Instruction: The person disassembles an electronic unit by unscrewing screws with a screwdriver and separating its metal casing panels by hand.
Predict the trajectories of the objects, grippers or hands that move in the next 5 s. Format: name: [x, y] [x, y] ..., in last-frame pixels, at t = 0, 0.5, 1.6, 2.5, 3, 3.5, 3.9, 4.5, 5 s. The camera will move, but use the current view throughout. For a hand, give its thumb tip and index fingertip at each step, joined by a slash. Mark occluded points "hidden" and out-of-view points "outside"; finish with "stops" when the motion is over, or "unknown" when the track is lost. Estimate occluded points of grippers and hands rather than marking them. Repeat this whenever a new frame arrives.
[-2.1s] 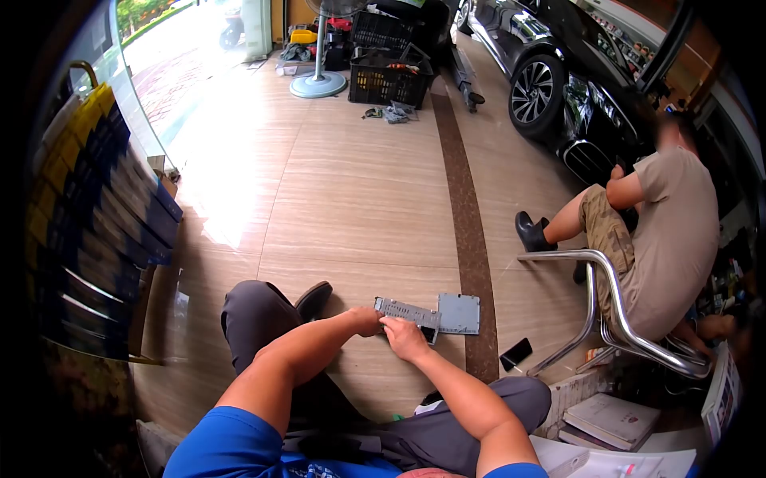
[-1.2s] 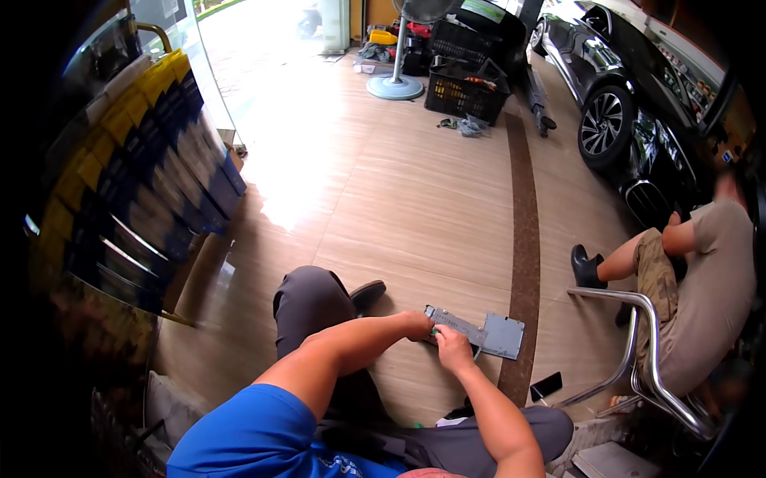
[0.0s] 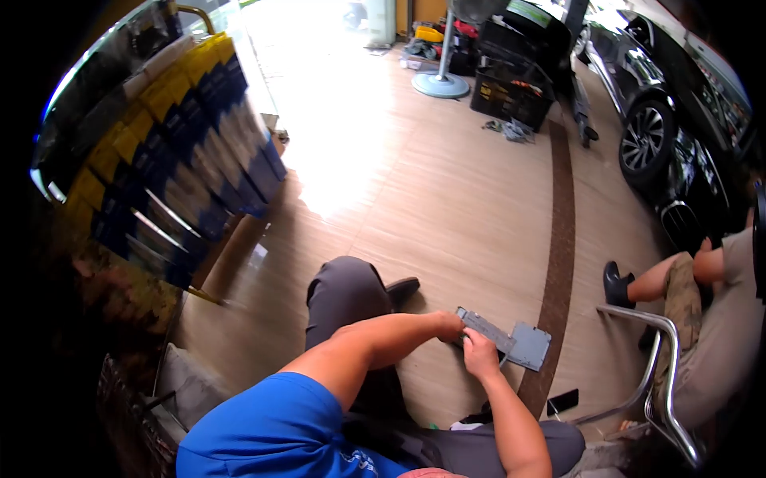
green-handled screwdriver: [464, 333] [464, 332] [466, 335] [474, 337] [474, 337] [477, 336] [483, 335] [557, 314] [559, 320]
left hand: [452, 338]/[453, 335] [455, 341]/[455, 333] [455, 336]/[457, 331] [454, 332]/[456, 331] [454, 329]/[457, 329] [455, 330]/[455, 330] [454, 327]/[455, 327] [535, 282]/[532, 285] [559, 288]/[556, 292]
right hand: [466, 338]/[465, 330] [463, 338]/[463, 331] [467, 339]/[467, 330] [475, 340]/[475, 334] [476, 341]/[474, 334] [479, 339]/[478, 334] [484, 335]/[485, 333] [577, 301]/[567, 300] [566, 296]/[558, 296]

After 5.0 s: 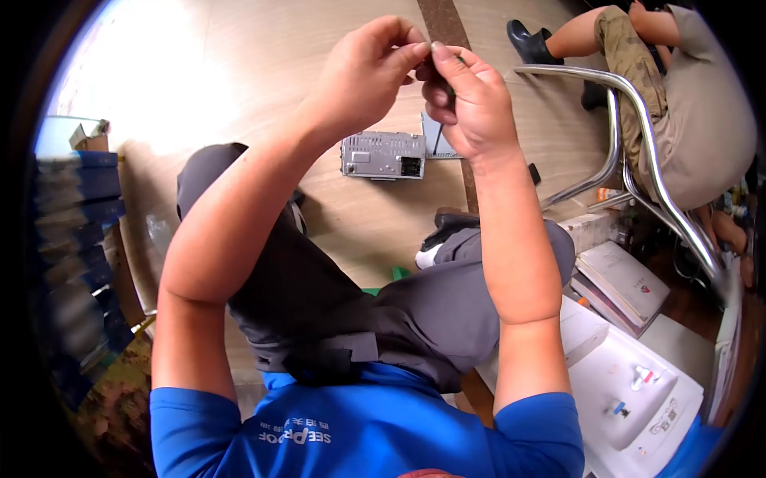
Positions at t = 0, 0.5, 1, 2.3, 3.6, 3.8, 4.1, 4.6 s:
green-handled screwdriver: [449, 93] [449, 105] [468, 176] [464, 181] [369, 170] [366, 172] [362, 176] [359, 180]
left hand: [421, 44]/[420, 53] [434, 63]/[434, 59] [412, 86]/[412, 72] [337, 131]/[339, 114] [328, 211]/[335, 191] [328, 212]/[335, 190] [325, 211]/[333, 191] [325, 206]/[336, 192]
right hand: [441, 51]/[426, 58] [454, 57]/[445, 69] [458, 140]/[459, 142] [463, 148]/[461, 150] [373, 174]/[376, 164] [378, 183]/[381, 179] [369, 186]/[363, 173] [366, 189]/[359, 176]

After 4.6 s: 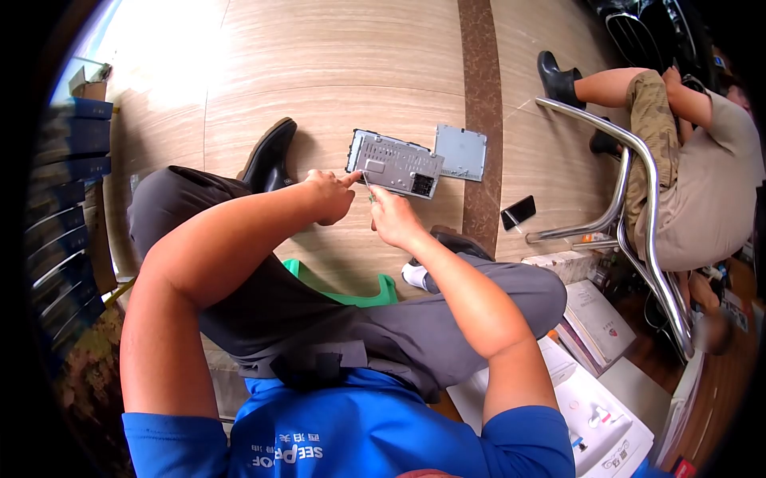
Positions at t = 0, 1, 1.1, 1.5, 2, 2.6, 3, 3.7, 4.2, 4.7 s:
right hand: [377, 203]/[371, 186] [372, 201]/[376, 202] [377, 202]/[379, 201] [381, 196]/[376, 184] [377, 197]/[375, 192] [375, 198]/[374, 192] [381, 201]/[381, 192] [373, 198]/[372, 187] stops

